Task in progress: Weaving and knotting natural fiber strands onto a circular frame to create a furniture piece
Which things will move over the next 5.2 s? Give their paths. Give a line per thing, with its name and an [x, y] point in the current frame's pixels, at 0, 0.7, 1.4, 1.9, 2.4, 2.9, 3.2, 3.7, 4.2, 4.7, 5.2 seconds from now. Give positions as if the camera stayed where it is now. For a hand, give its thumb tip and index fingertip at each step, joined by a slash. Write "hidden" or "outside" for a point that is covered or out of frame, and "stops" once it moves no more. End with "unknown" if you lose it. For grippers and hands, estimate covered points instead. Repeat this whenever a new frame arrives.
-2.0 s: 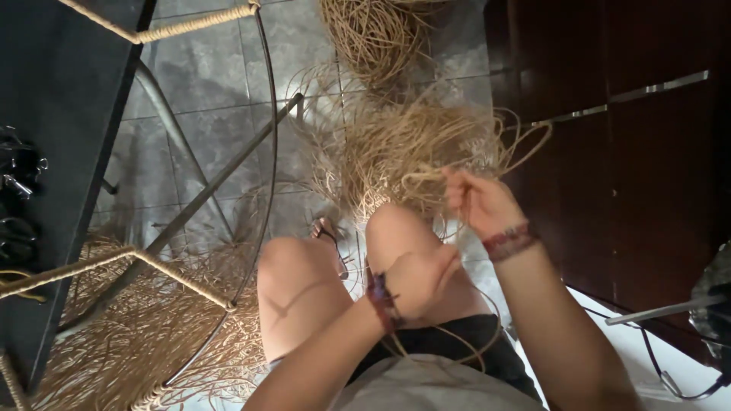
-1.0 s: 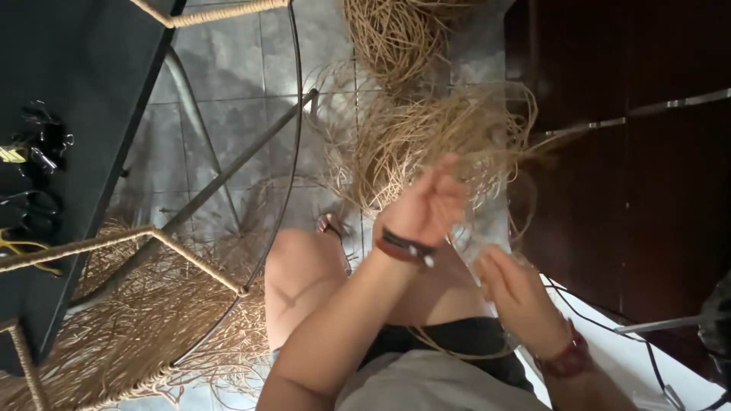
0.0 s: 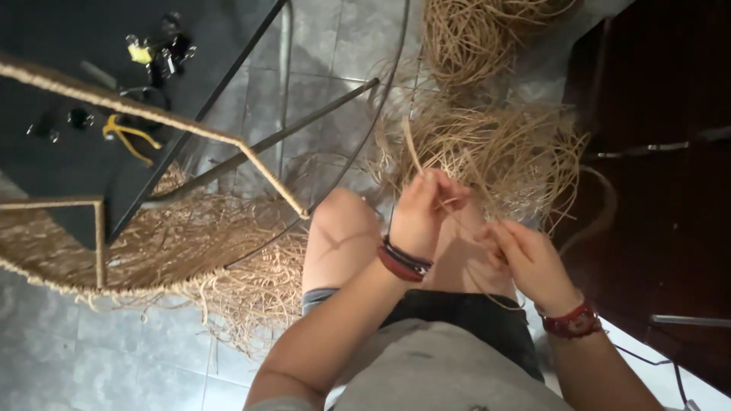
long tan fiber strand: [477, 234] [408, 273] [345, 267] [338, 302] [329, 307] [329, 305] [313, 287] [304, 275] [307, 271] [284, 247] [304, 249]
left hand: [430, 171]/[449, 183] [393, 246]/[412, 252] [255, 310]/[271, 319] [339, 301]/[315, 277] [312, 326]/[278, 298] [334, 319]/[309, 283] [284, 311]/[286, 306] [244, 313]/[250, 313] [184, 351]/[173, 317] [310, 260]/[269, 238] [343, 285]/[340, 280]
right hand: [489, 228]/[481, 248] [406, 273]/[419, 305] [413, 253]/[427, 254] [348, 306]/[362, 296] [353, 288]/[361, 289] [347, 296]/[357, 292] [356, 272]/[364, 272] [374, 238]/[378, 242] [330, 257]/[311, 260] [270, 228]/[271, 226] [307, 274]/[297, 268]

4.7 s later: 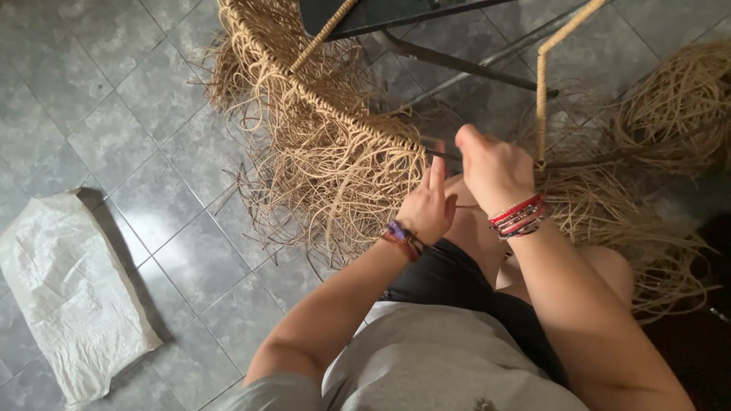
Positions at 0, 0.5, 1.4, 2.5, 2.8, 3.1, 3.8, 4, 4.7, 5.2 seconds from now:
long tan fiber strand: [459, 171] [480, 189] [472, 193] [454, 183] [455, 184] [452, 185] [452, 189] [448, 188] [437, 187] [450, 178]
left hand: [454, 199]/[440, 152] [480, 245]/[476, 237] [472, 197]/[470, 188] [450, 220]/[457, 203] [453, 219]/[462, 208] [440, 224]/[457, 214] [428, 243]/[422, 247] [440, 223]/[436, 223] [418, 233]/[413, 189] [454, 178]/[447, 162]
right hand: [465, 146]/[466, 144] [482, 213]/[468, 199] [491, 197]/[482, 203] [464, 191]/[460, 198] [464, 190]/[457, 196] [461, 190]/[453, 198] [456, 188]/[455, 204] [454, 190]/[448, 204] [437, 185]/[445, 213] [451, 181]/[444, 197]

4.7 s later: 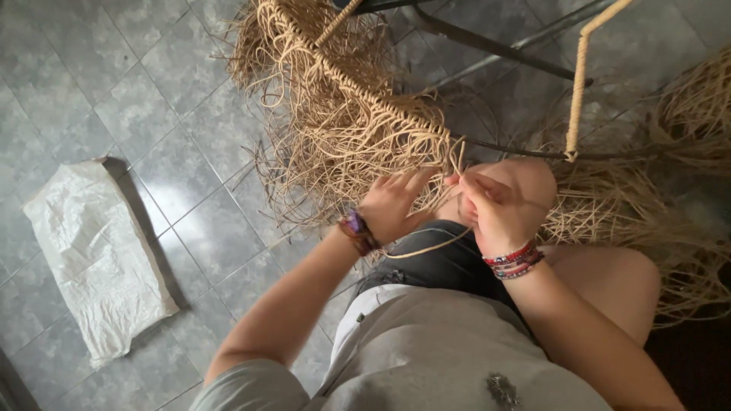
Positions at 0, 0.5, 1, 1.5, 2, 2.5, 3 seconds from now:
long tan fiber strand: [456, 177] [470, 169] [463, 158] [453, 148] [440, 188] [442, 193] hidden
left hand: [432, 223]/[431, 178] [475, 168]/[469, 152] [462, 110]/[450, 113] [443, 56]/[442, 87] [437, 194]/[440, 195] [411, 193]/[415, 186] [697, 350]/[698, 345]
right hand: [456, 175]/[463, 204] [471, 172]/[462, 188] [475, 178]/[473, 180] [463, 188]/[467, 200] [425, 226]/[420, 225] [512, 247]/[508, 236] [691, 336]/[690, 326]

